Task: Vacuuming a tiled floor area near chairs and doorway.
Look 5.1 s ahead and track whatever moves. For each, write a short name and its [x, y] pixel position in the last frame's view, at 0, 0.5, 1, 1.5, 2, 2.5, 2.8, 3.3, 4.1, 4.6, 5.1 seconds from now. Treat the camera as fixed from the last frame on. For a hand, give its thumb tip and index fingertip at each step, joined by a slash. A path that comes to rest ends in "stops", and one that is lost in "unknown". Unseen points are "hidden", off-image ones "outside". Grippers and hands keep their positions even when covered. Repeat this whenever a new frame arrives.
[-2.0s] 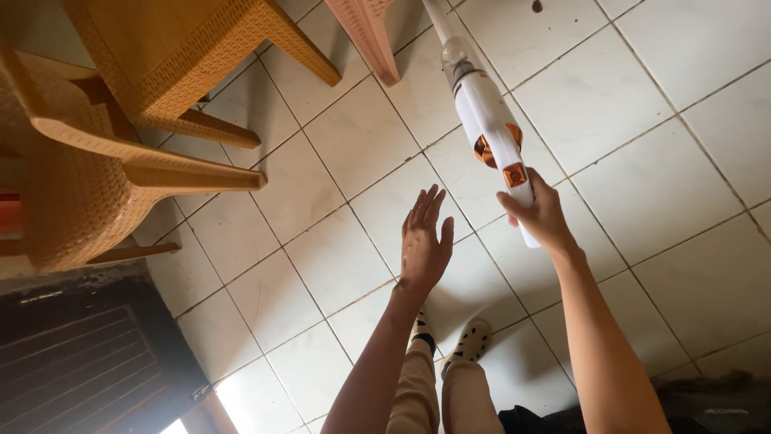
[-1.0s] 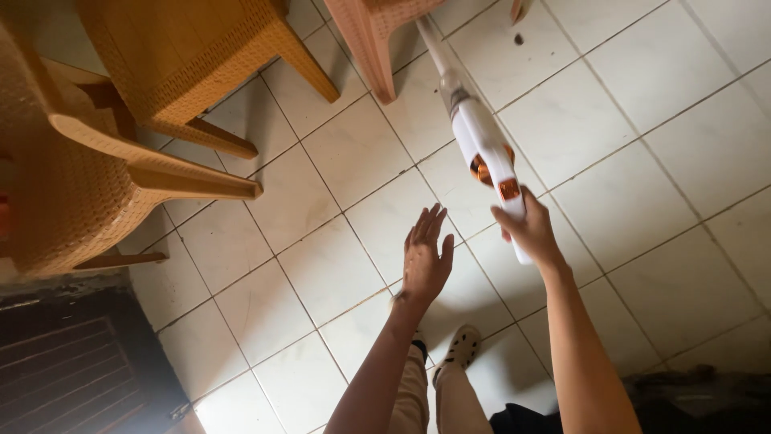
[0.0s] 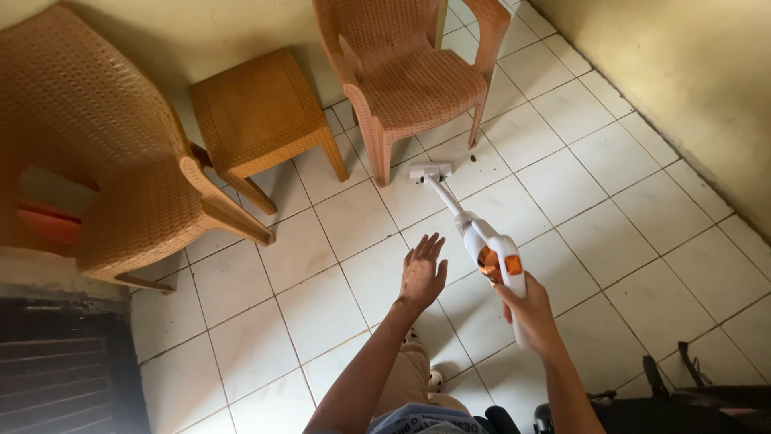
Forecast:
white and copper stick vacuum cleaner: [478, 237] [485, 194] [530, 200] [534, 172] [531, 206] [427, 228] [405, 254] [359, 276] [385, 277] [441, 263] [415, 308]
left hand: [444, 262]/[441, 239] [446, 232]/[442, 211] [456, 214]/[448, 193] [476, 209]/[460, 193] [464, 226]/[446, 212] [412, 269]/[390, 259] [386, 295]/[363, 290] [365, 314]/[341, 313] [416, 266]/[413, 253] [474, 222]/[467, 209] [444, 261]/[433, 256]
right hand: [498, 288]/[500, 287] [507, 228]/[515, 229] [590, 243]/[591, 238] [601, 205]/[599, 199] [627, 226]/[616, 214] [490, 241]/[482, 230] [476, 261]/[462, 252] [422, 276]/[413, 266] [432, 256]/[419, 254] [496, 225]/[481, 226] [460, 273]/[447, 277]

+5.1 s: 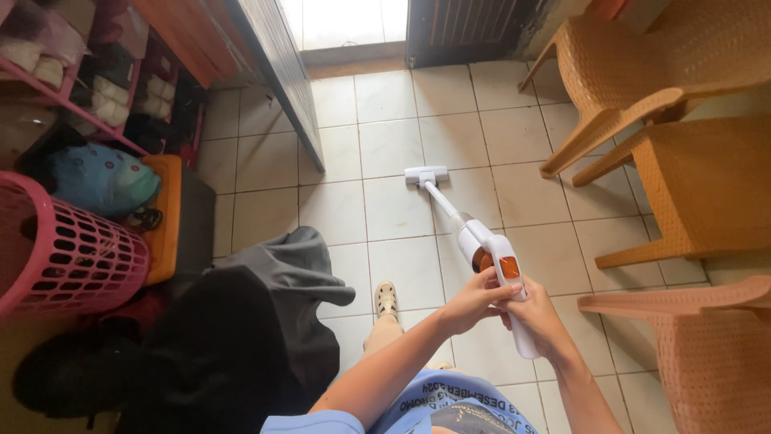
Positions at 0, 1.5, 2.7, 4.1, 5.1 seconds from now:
white and copper stick vacuum cleaner: [475, 240] [407, 70] [385, 42] [388, 103] [431, 179]
left hand: [516, 285]/[521, 280] [432, 89]/[436, 96] [407, 59]/[411, 63] [426, 121]/[427, 124] [483, 189]/[482, 189]
right hand: [495, 298]/[494, 286] [420, 107]/[420, 103] [399, 73]/[397, 71] [419, 136]/[419, 139] [472, 219]/[474, 216]

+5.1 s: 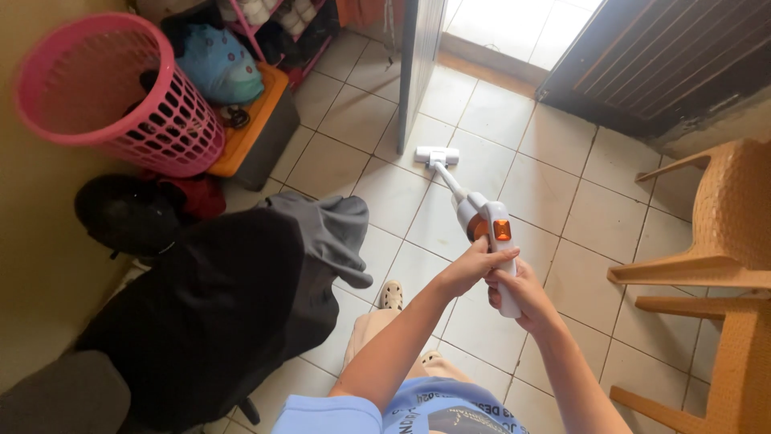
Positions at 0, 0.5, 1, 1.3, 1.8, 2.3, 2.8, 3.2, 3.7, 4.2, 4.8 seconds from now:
white and copper stick vacuum cleaner: [472, 211] [467, 277] [420, 272] [390, 248] [367, 200] [337, 148] [332, 118] [339, 107] [341, 103] [331, 109] [354, 96]
left hand: [515, 249]/[514, 248] [522, 320]/[512, 311] [479, 302]/[476, 298] [444, 276]/[445, 273] [402, 232]/[410, 228] [355, 177]/[363, 181] [343, 149]/[352, 159] [350, 140]/[359, 147] [351, 135]/[356, 146] [347, 142]/[354, 147] [369, 131]/[373, 135]
right hand: [488, 270]/[492, 268] [499, 352]/[501, 352] [460, 338]/[462, 334] [425, 308]/[428, 303] [382, 259]/[383, 255] [331, 201]/[334, 193] [318, 167]/[323, 163] [324, 157]/[330, 153] [326, 152]/[330, 151] [318, 164]/[325, 157] [344, 148]/[349, 149]

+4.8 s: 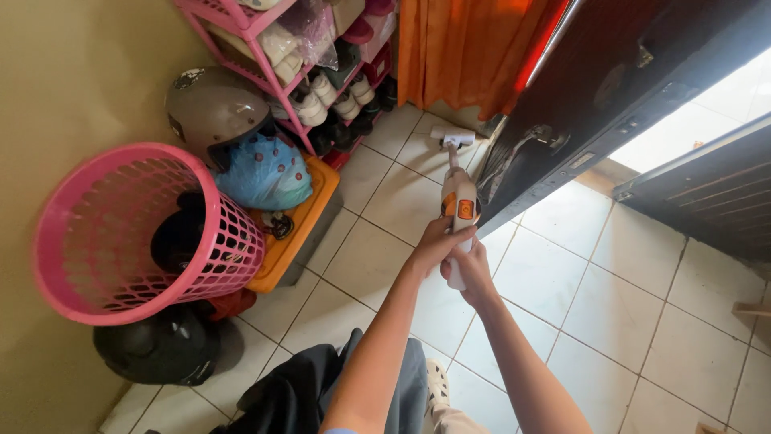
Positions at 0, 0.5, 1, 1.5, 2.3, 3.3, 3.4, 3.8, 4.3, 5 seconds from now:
white and copper stick vacuum cleaner: [458, 189] [463, 186] [453, 146] [447, 177] [416, 193] [401, 257] [410, 261] [409, 258] [440, 280] [437, 358]
left hand: [473, 229]/[471, 228] [484, 231]/[482, 229] [475, 181]/[469, 183] [483, 213]/[479, 205] [456, 219]/[453, 217] [464, 268]/[462, 262] [478, 268]/[476, 263] [471, 252]/[464, 244] [514, 283]/[503, 273] [503, 396]/[502, 387]
right hand: [445, 247]/[449, 246] [455, 250]/[457, 248] [450, 201]/[453, 195] [462, 237]/[462, 234] [439, 245]/[442, 241] [453, 310]/[451, 299] [471, 309]/[467, 298] [475, 290]/[468, 281] [508, 324]/[503, 315] [481, 423]/[481, 414]

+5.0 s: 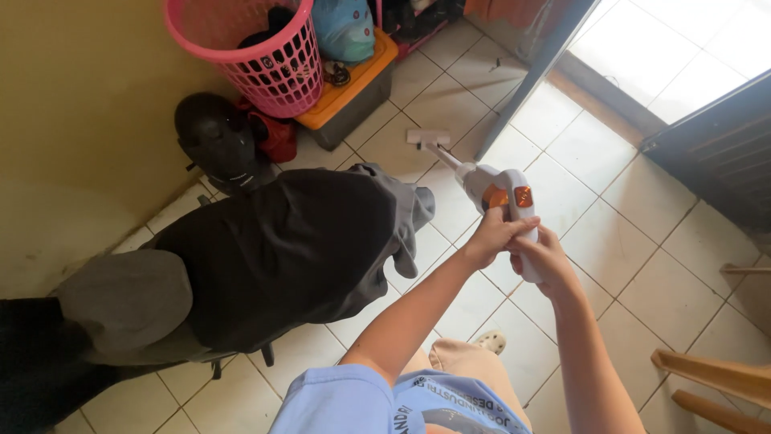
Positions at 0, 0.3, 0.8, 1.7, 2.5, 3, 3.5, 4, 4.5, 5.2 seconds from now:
white and copper stick vacuum cleaner: [483, 184] [482, 213] [497, 288] [525, 265] [538, 210] [521, 275] [484, 367] [475, 433] [501, 423] [562, 365]
left hand: [534, 219]/[532, 220] [538, 252]/[534, 255] [556, 345]/[549, 340] [557, 323]/[552, 317] [561, 260]/[553, 257] [544, 332]/[538, 327] outside outside outside [565, 432]/outside
right hand: [510, 238]/[509, 237] [512, 270]/[515, 266] [525, 366]/[526, 358] [525, 331]/[526, 328] [535, 261]/[534, 262] [517, 333]/[514, 332] outside outside outside [532, 422]/[537, 417]

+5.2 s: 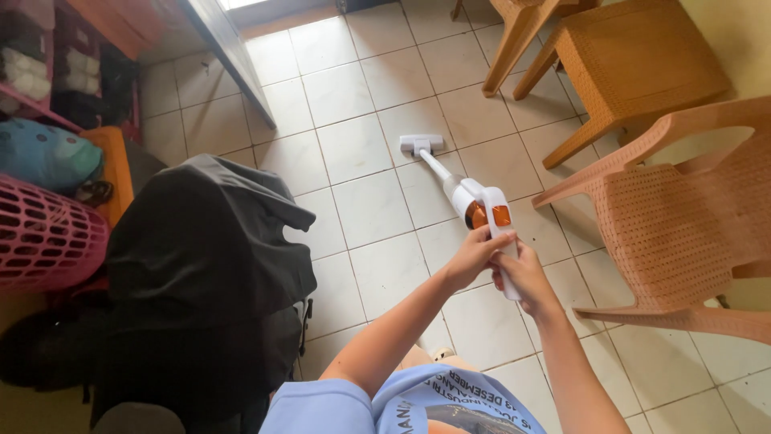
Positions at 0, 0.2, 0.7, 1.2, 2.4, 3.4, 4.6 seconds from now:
white and copper stick vacuum cleaner: [467, 199] [465, 189] [483, 220] [533, 261] [669, 426] outside outside
left hand: [510, 233]/[512, 240] [503, 225]/[502, 230] [528, 260]/[527, 266] [590, 299]/[579, 301] outside outside outside
right hand: [492, 252]/[494, 246] [483, 243]/[484, 239] [502, 281]/[501, 282] [565, 319]/[563, 317] outside outside outside

